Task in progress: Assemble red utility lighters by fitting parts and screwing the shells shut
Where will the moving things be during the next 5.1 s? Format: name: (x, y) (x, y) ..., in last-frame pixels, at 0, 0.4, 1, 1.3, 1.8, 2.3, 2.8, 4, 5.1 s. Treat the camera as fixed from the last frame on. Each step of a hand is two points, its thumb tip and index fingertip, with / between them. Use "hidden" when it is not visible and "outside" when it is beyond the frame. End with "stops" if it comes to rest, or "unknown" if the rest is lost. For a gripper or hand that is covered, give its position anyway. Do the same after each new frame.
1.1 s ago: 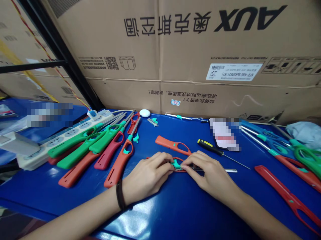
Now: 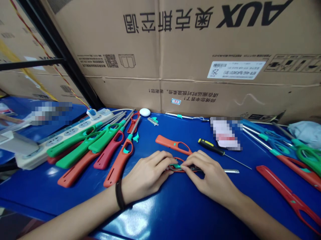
left hand: (172, 171)/(177, 165) (171, 170)/(178, 167) (170, 172)/(177, 170) (170, 173)/(178, 167) (170, 174)/(176, 169) (170, 172)/(178, 166) (170, 174)/(179, 166) (170, 175)/(177, 173) (171, 175)/(178, 166)
right hand: (187, 167)/(184, 171) (184, 166)/(181, 169) (185, 167)/(181, 170) (185, 167)/(180, 170) (185, 171)/(179, 173) (185, 170)/(180, 172) (186, 171)/(181, 171) (191, 173)/(185, 172) (188, 170)/(184, 173)

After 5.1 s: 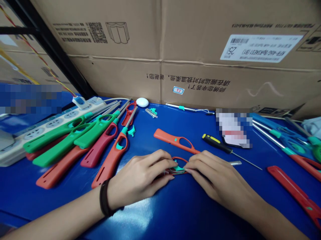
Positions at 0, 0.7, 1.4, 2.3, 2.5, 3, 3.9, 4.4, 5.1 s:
left hand: (171, 176)/(179, 167) (171, 176)/(179, 171) (172, 182)/(176, 175) (174, 179)/(182, 174) (173, 176)/(180, 173) (174, 175)/(182, 172) (174, 184)/(181, 173) (172, 180)/(180, 172) (168, 151)/(172, 132)
right hand: (191, 170)/(185, 173) (189, 174)/(183, 177) (191, 178)/(182, 174) (186, 175)/(185, 177) (184, 174)/(184, 176) (190, 179)/(183, 183) (191, 181)/(185, 183) (193, 175)/(189, 178) (215, 153)/(212, 155)

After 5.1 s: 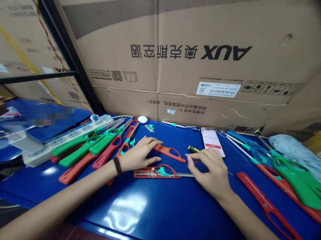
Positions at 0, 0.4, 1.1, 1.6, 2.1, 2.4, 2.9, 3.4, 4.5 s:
red lighter body with metal nozzle: (167, 173) (167, 173) (167, 173) (167, 173) (163, 175) (164, 174) (164, 174) (163, 173) (181, 185)
red lighter shell cover: (168, 152) (167, 154) (171, 145) (160, 163) (157, 170) (157, 170) (157, 171) (156, 171) (174, 185)
left hand: (161, 158)/(165, 144) (163, 160)/(160, 151) (164, 149)/(162, 150) (153, 165)/(160, 162) (148, 179)/(153, 169) (149, 179)/(155, 169) (148, 181)/(153, 169) (148, 180)/(152, 166) (177, 195)/(167, 191)
right hand: (191, 157)/(189, 159) (188, 158)/(185, 157) (197, 151)/(193, 143) (183, 169)/(175, 163) (176, 176)/(169, 171) (176, 177)/(170, 175) (175, 177)/(169, 175) (175, 177)/(170, 178) (181, 170)/(186, 181)

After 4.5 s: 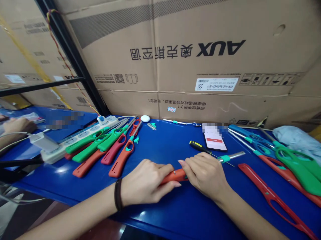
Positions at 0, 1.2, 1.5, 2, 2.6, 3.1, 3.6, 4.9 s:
red lighter body with metal nozzle: (182, 175) (156, 167) (154, 166) (154, 166) (154, 166) (153, 166) (162, 173) (179, 168)
red lighter shell cover: (175, 175) (150, 170) (146, 169) (146, 169) (146, 169) (145, 169) (155, 174) (173, 166)
black and yellow screwdriver: (201, 147) (199, 145) (199, 145) (194, 139) (193, 141) (189, 145) (185, 169) (189, 175)
left hand: (178, 184)/(169, 181) (149, 165)/(148, 170) (138, 147)/(136, 146) (126, 144)/(125, 146) (131, 151)/(133, 150) (126, 168)/(127, 169) (146, 183)/(151, 186) (172, 164)/(176, 163)
right hand: (180, 160)/(187, 171) (196, 148)/(195, 140) (200, 146)/(198, 139) (195, 144)/(192, 132) (193, 146)/(190, 133) (189, 151)/(185, 139) (188, 167)/(173, 158) (181, 167)/(176, 166)

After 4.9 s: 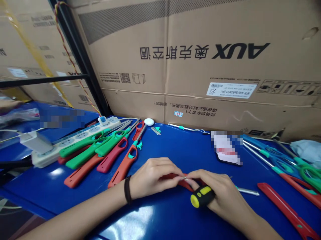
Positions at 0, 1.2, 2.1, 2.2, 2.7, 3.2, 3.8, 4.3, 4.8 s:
black and yellow screwdriver: (204, 196) (197, 203) (207, 191) (207, 191) (206, 190) (205, 190) (205, 189) (205, 189) (210, 184)
left hand: (182, 179)/(187, 178) (183, 183)/(181, 183) (164, 173)/(170, 174) (163, 173)/(170, 175) (163, 169)/(167, 170) (164, 175)/(167, 178) (164, 171)/(165, 172) (164, 175)/(166, 176) (165, 177)/(166, 178)
right hand: (192, 184)/(186, 182) (188, 185)/(184, 187) (194, 176)/(191, 176) (194, 176)/(191, 176) (194, 176)/(191, 176) (194, 176)/(190, 176) (194, 177)/(190, 176) (193, 177)/(190, 177) (196, 172)/(194, 170)

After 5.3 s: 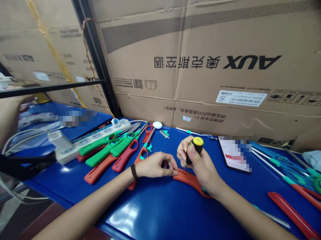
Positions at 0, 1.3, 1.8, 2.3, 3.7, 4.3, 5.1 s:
black and yellow screwdriver: (194, 151) (192, 146) (189, 148) (184, 148) (181, 149) (188, 148) (186, 149)
left hand: (178, 175)/(176, 173) (182, 185)/(179, 169) (181, 184)/(179, 169) (181, 184)/(179, 169) (182, 170)/(179, 167) (180, 167)/(182, 171) (181, 182)/(184, 171)
right hand: (187, 148)/(187, 155) (191, 138)/(186, 152) (186, 137)/(182, 149) (188, 139)/(179, 146) (183, 140)/(176, 140) (181, 143)/(185, 140) (190, 136)/(181, 140)

